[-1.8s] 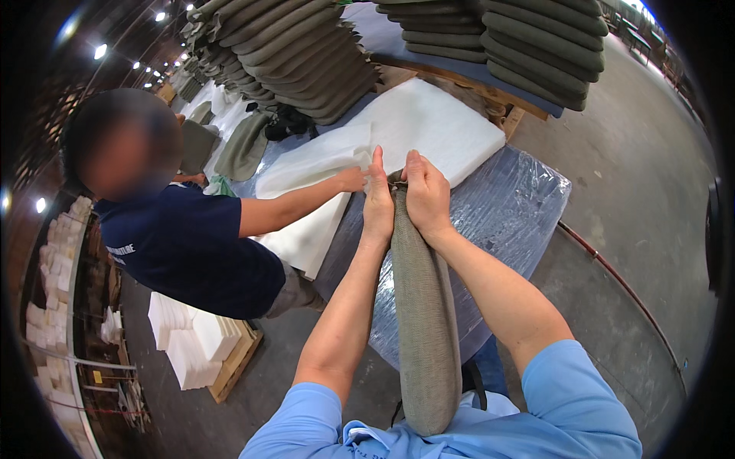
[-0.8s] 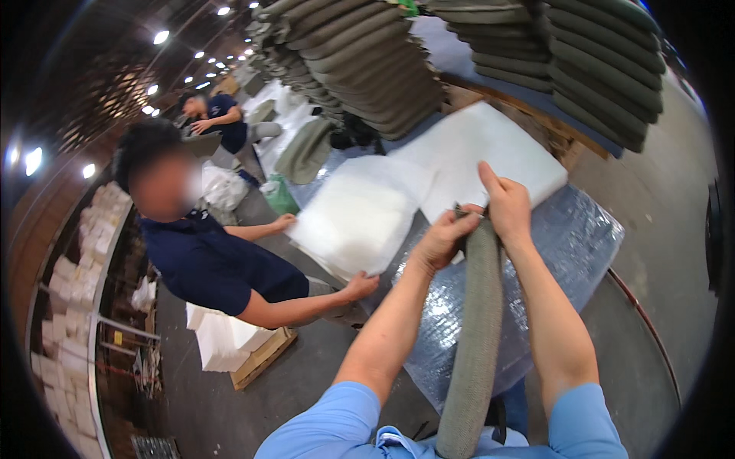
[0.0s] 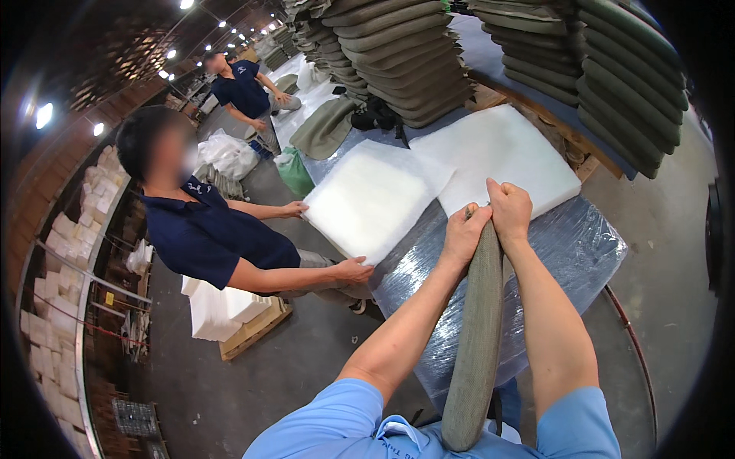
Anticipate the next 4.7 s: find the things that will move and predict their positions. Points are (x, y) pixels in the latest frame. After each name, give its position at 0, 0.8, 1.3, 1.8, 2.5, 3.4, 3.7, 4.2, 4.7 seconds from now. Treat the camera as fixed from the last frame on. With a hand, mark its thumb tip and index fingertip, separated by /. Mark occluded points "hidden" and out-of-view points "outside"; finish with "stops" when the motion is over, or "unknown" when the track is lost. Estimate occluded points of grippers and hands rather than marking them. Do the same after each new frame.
olive-green fabric-covered seat cushion: (479, 327) (485, 314) (480, 319) (494, 311) (480, 312) (476, 314) (477, 316) (484, 313) (486, 315)
left hand: (488, 207)/(484, 221) (488, 192)/(496, 206) (490, 192)/(490, 206) (497, 189)/(483, 175) (499, 203)/(481, 173) (476, 253)/(464, 224) (479, 259)/(471, 220) (488, 269)/(478, 219) (480, 288)/(469, 240)
right hand: (491, 179)/(497, 203) (505, 166)/(499, 201) (502, 175)/(496, 200) (524, 186)/(525, 166) unknown

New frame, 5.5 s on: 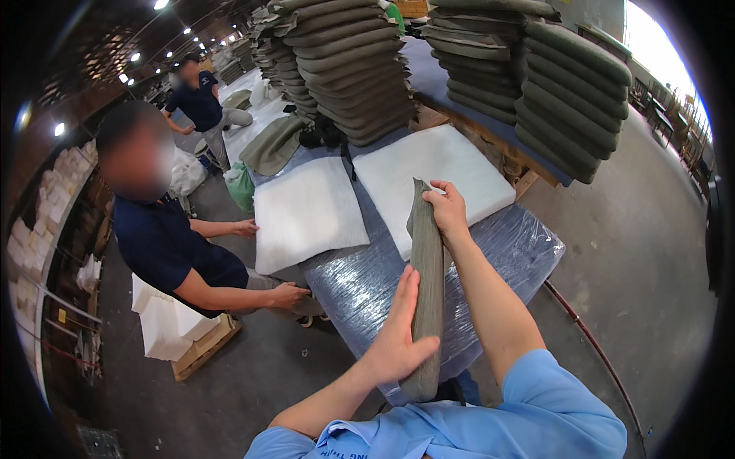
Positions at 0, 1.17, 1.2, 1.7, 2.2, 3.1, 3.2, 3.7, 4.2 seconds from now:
olive-green fabric-covered seat cushion: (427, 293) (430, 272) (433, 272) (441, 268) (435, 264) (435, 287) (437, 290) (434, 303) (437, 307)
left hand: (433, 342)/(413, 272) (431, 333)/(426, 314) (434, 334)/(430, 315) (454, 327)/(454, 306) (443, 316)/(443, 294) (444, 384)/(457, 362) (445, 387)/(460, 367) (408, 236)/(403, 215) (422, 188)/(437, 212)
right hand: (424, 193)/(428, 183) (438, 173)/(439, 170) (441, 172)/(443, 169) (447, 221)/(473, 193) (444, 219)/(476, 191) (425, 179)/(439, 190) (428, 177)/(440, 188) (425, 179)/(434, 200) (430, 169)/(438, 190)

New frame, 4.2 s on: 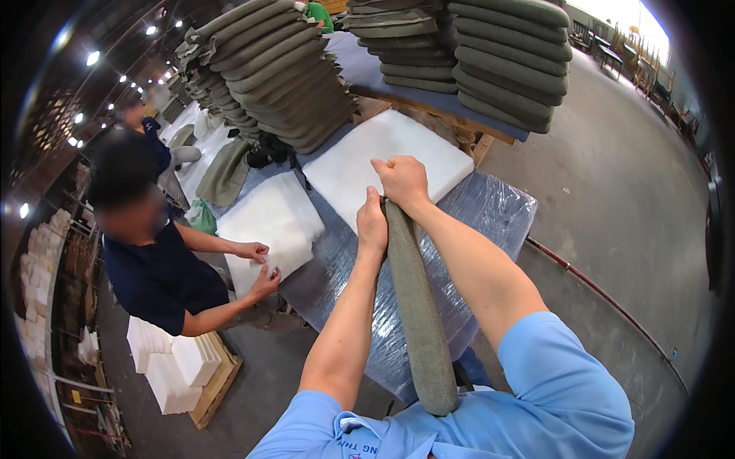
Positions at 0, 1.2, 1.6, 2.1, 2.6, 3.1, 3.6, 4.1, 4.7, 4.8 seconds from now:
olive-green fabric-covered seat cushion: (416, 298) (402, 307) (423, 300) (433, 297) (431, 291) (428, 300) (430, 300) (428, 306) (442, 268) (449, 265)
left hand: (368, 184)/(392, 203) (340, 199)/(362, 205) (373, 193)/(380, 193) (389, 180)/(400, 184) (387, 184)/(395, 191) (400, 172)/(397, 191) (395, 184)/(411, 201) (418, 198)/(415, 204) (369, 165)/(372, 168) (371, 167)/(374, 171)
right hand: (374, 162)/(387, 180) (347, 160)/(357, 180) (394, 165)/(395, 190) (423, 170)/(419, 187) (414, 174)/(412, 193) (413, 188)/(414, 211) (412, 163)/(411, 182) (404, 160)/(410, 174) (492, 348)/(497, 309) (483, 343)/(506, 302)

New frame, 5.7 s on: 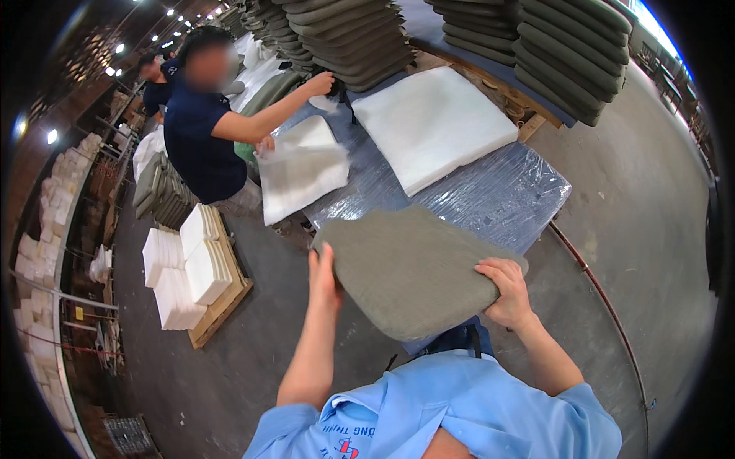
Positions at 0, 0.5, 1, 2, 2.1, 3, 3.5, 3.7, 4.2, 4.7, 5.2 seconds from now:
olive-green fabric-covered seat cushion: (413, 270) (408, 268) (415, 236) (353, 242) (353, 238) (354, 259) (404, 233) (411, 233) (418, 235) (428, 229) (430, 228)
left hand: (327, 243)/(325, 241) (350, 320)/(365, 317) (387, 287)/(401, 284) (377, 290)/(358, 267) (379, 313)/(359, 292) (376, 342)/(331, 300) (404, 319)/(374, 264) (394, 295)/(389, 248) (392, 247)/(400, 220) (413, 264)/(413, 228) (408, 265)/(409, 230)
right hand: (476, 300)/(479, 269) (489, 185)/(461, 183) (485, 153)/(432, 163) (385, 234)/(356, 220) (379, 234)/(356, 224) (338, 232)/(347, 224) (418, 191)/(398, 182) (434, 189)/(414, 176) (450, 238)/(431, 207) (428, 256)/(440, 213) (452, 282)/(449, 236)

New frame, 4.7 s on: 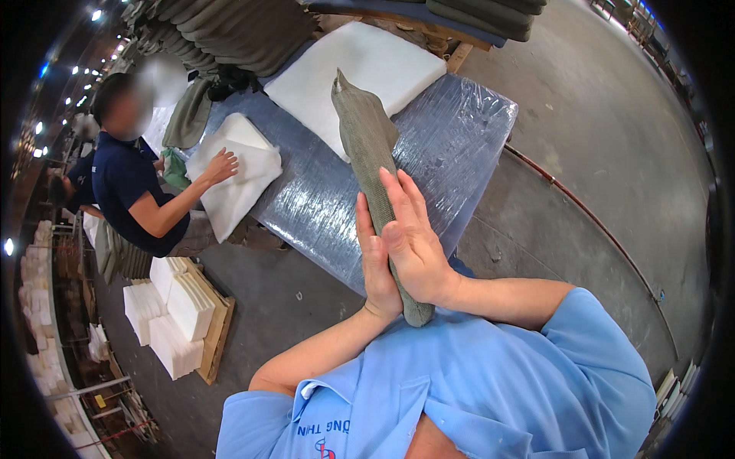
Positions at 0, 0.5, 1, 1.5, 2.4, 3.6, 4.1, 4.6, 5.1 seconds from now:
olive-green fabric-covered seat cushion: (379, 195) (380, 194) (390, 196) (402, 194) (401, 184) (398, 180) (393, 180) (393, 168) (387, 169)
left hand: (373, 238)/(364, 198) (368, 242)/(361, 201) (380, 246)/(376, 203) (399, 251)/(388, 204) (375, 187)/(372, 159) (358, 126)/(360, 113) (339, 87)/(349, 86) (335, 79)/(364, 83) (328, 73)/(352, 86)
right hand: (385, 228)/(388, 174) (420, 249)/(405, 195) (447, 245)/(426, 194) (452, 282)/(437, 204) (436, 176)/(417, 152) (394, 119)/(396, 108) (382, 76)/(380, 79) (377, 53)/(367, 63) (349, 60)/(355, 51)

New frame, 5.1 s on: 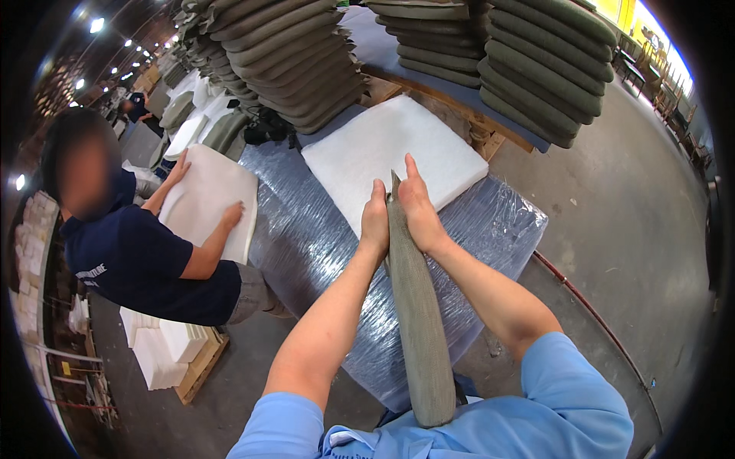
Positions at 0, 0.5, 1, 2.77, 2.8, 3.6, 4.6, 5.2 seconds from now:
olive-green fabric-covered seat cushion: (416, 298) (401, 302) (404, 297) (408, 309) (407, 308) (392, 303) (396, 307) (399, 300)
left hand: (376, 179)/(396, 192) (374, 182)/(385, 191) (362, 188)/(372, 192) (370, 193)/(392, 206) (373, 193)/(395, 206) (366, 193)/(375, 207) (367, 187)/(379, 196) (379, 176)/(391, 194)
right hand: (404, 179)/(410, 157) (395, 163)/(389, 188) (392, 189)/(383, 193) (361, 165)/(380, 182) (363, 165)/(381, 181) (423, 265)/(418, 257) (385, 299)/(374, 286) (387, 267)/(378, 262)

